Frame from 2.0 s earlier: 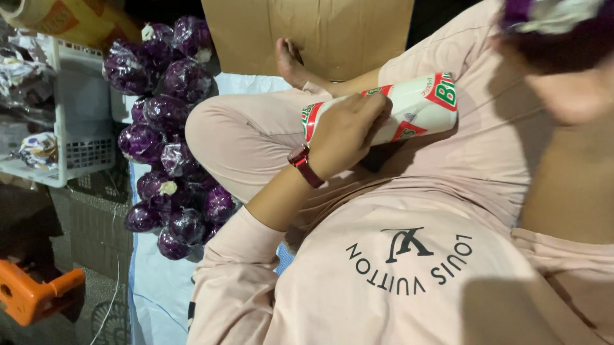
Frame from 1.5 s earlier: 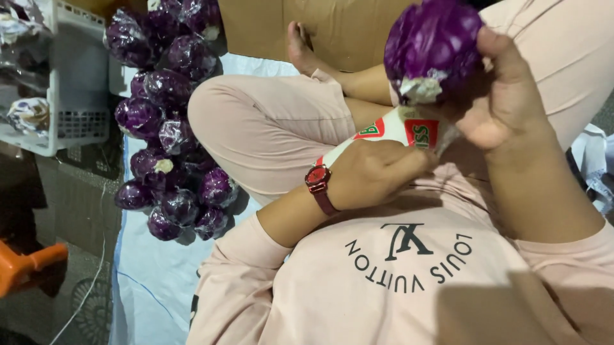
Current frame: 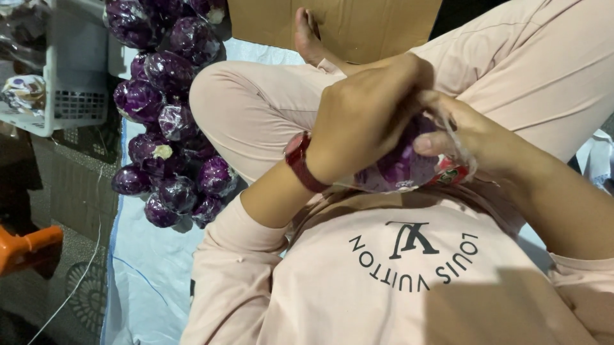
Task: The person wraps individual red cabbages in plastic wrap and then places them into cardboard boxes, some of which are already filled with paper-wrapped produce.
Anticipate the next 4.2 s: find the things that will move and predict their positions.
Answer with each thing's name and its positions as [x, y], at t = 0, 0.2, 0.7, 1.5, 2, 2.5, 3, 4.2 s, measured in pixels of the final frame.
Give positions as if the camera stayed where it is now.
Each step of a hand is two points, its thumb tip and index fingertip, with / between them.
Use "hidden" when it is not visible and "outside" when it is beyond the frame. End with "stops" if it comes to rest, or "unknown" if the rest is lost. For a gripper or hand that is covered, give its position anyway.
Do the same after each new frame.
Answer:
red cabbage: [398, 153] [394, 148] [398, 152] [391, 153] [398, 160] [394, 158] [392, 156] [381, 145]
left hand: [420, 103]/[422, 91] [416, 82]/[404, 86] [404, 96]/[402, 98] [397, 95]/[392, 104] [402, 109]/[397, 115] [385, 109]/[381, 118] [365, 100]/[367, 111] [332, 134]/[336, 165]
right hand: [417, 142]/[395, 106] [409, 141]/[389, 106] [418, 144]/[385, 115] [429, 164]/[438, 156] [452, 87]/[463, 98] [376, 77]/[384, 82] [360, 116]/[343, 109] [389, 162]/[376, 109]

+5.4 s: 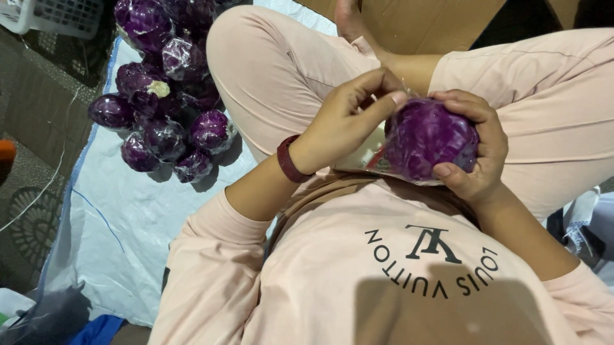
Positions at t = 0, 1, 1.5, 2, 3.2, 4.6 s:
red cabbage: [432, 139] [418, 144] [421, 146] [419, 151] [469, 134] [452, 132]
left hand: [406, 96]/[403, 104] [435, 55]/[429, 64] [446, 102]/[452, 107] [438, 106]/[440, 107] [410, 116]/[414, 132] [428, 159]/[452, 88]
right hand: [437, 165]/[449, 107] [424, 172]/[438, 112] [431, 171]/[440, 111] [410, 206]/[437, 116] [514, 131]/[459, 94] [589, 100]/[507, 107]

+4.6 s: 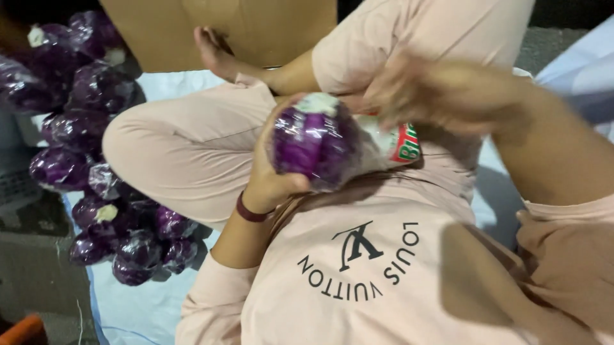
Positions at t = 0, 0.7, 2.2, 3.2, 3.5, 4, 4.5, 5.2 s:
red cabbage: [315, 142] [284, 109] [245, 119] [266, 126] [251, 131] [239, 118] [206, 144] [187, 94]
white roll of plastic wrap with red and green logos: [374, 149] [374, 149] [374, 149] [374, 149] [374, 149] [374, 149] [314, 119] [293, 157]
small knife with a dark handle: hidden hidden [362, 133] [353, 107] hidden hidden hidden hidden
left hand: [301, 183]/[298, 101] [255, 116]/[269, 93] [228, 150]/[204, 85] [247, 152]/[243, 106] [233, 161]/[234, 106] [213, 147]/[223, 104] [159, 168]/[175, 122] [133, 135]/[178, 62]
right hand: [410, 46]/[364, 80] [500, 88]/[506, 78] [396, 142]/[373, 127] [370, 114]/[362, 97] [509, 20]/outside [529, 59]/[531, 80] [287, 143]/[287, 134] [317, 105]/[301, 89]

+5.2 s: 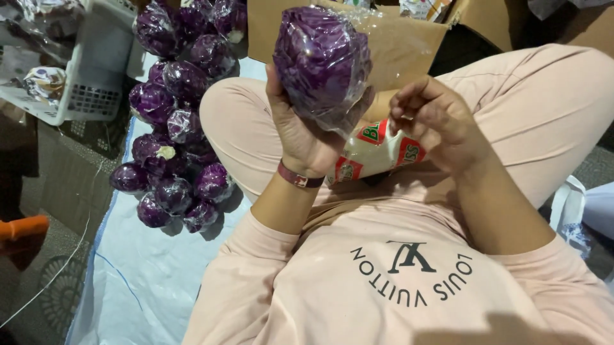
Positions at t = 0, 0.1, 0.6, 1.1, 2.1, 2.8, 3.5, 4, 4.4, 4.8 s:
red cabbage: [321, 63] [322, 65] [341, 72] [344, 71] [375, 114] [407, 105] [393, 117] [369, 132] [372, 143] [390, 140]
left hand: [272, 74]/[324, 39] [279, 78]/[322, 44] [329, 102]/[326, 63] [339, 104]/[336, 70] [387, 160]/[349, 72] [419, 167]/[369, 81] [320, 103]/[376, 105] [323, 107]/[388, 105] [331, 116]/[388, 110] [341, 125]/[390, 116]
right hand: [419, 111]/[404, 98] [422, 104]/[396, 94] [456, 62]/[376, 64] [460, 77]/[410, 59] [427, 64]/[425, 75] [482, 89]/[413, 66] [459, 102]/[408, 73] [465, 105]/[423, 74] [452, 110]/[404, 62] [438, 84]/[426, 102]

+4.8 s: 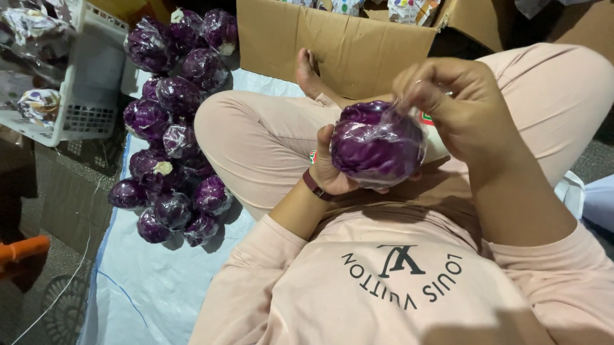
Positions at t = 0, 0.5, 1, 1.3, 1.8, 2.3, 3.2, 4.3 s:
red cabbage: [377, 144] [395, 168] [397, 175] [435, 146] [406, 123] [404, 135] [407, 127] [171, 51]
left hand: [330, 131]/[378, 120] [357, 190]/[404, 122] [380, 176]/[400, 110] [385, 140]/[398, 88] [392, 118]/[409, 98] [401, 166]/[397, 96] [418, 163]/[403, 89] [179, 36]/[158, 34]
right hand: [415, 90]/[406, 106] [419, 95]/[410, 108] [406, 110]/[403, 125] [472, 64]/[467, 86] [450, 99]/[444, 101] [436, 120]/[441, 121] [458, 72]/[417, 80] [443, 91]/[447, 76]

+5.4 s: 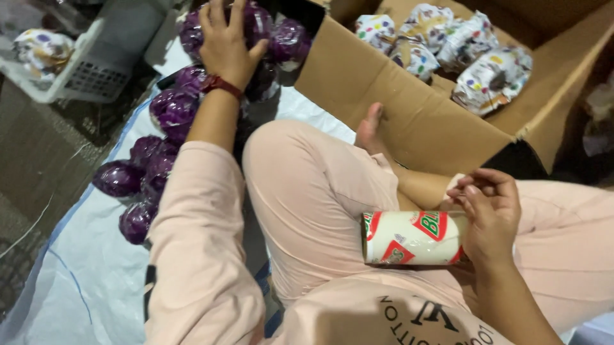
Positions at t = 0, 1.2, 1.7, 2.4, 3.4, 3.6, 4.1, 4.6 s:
red cabbage: [240, 25] [229, 43] stops
cabbage wrapped in polka-dot paper: [429, 25] [429, 25] [429, 25] [429, 25] [414, 20] [412, 17] [411, 30] [556, 10]
left hand: [265, 43]/[235, 1] [305, 10]/[303, 6] [322, 6]/[325, 9] [325, 7]/[325, 9] [327, 21]/[328, 19] [327, 22]/[328, 20] [341, 42]/[344, 41] [401, 45]/[396, 37]
right hand: [469, 189]/[479, 175] [481, 83]/[480, 75] [439, 74]/[437, 67] [435, 69]/[429, 64] [419, 38]/outside [404, 45]/outside [409, 53]/[419, 9] [580, 18]/[550, 6]

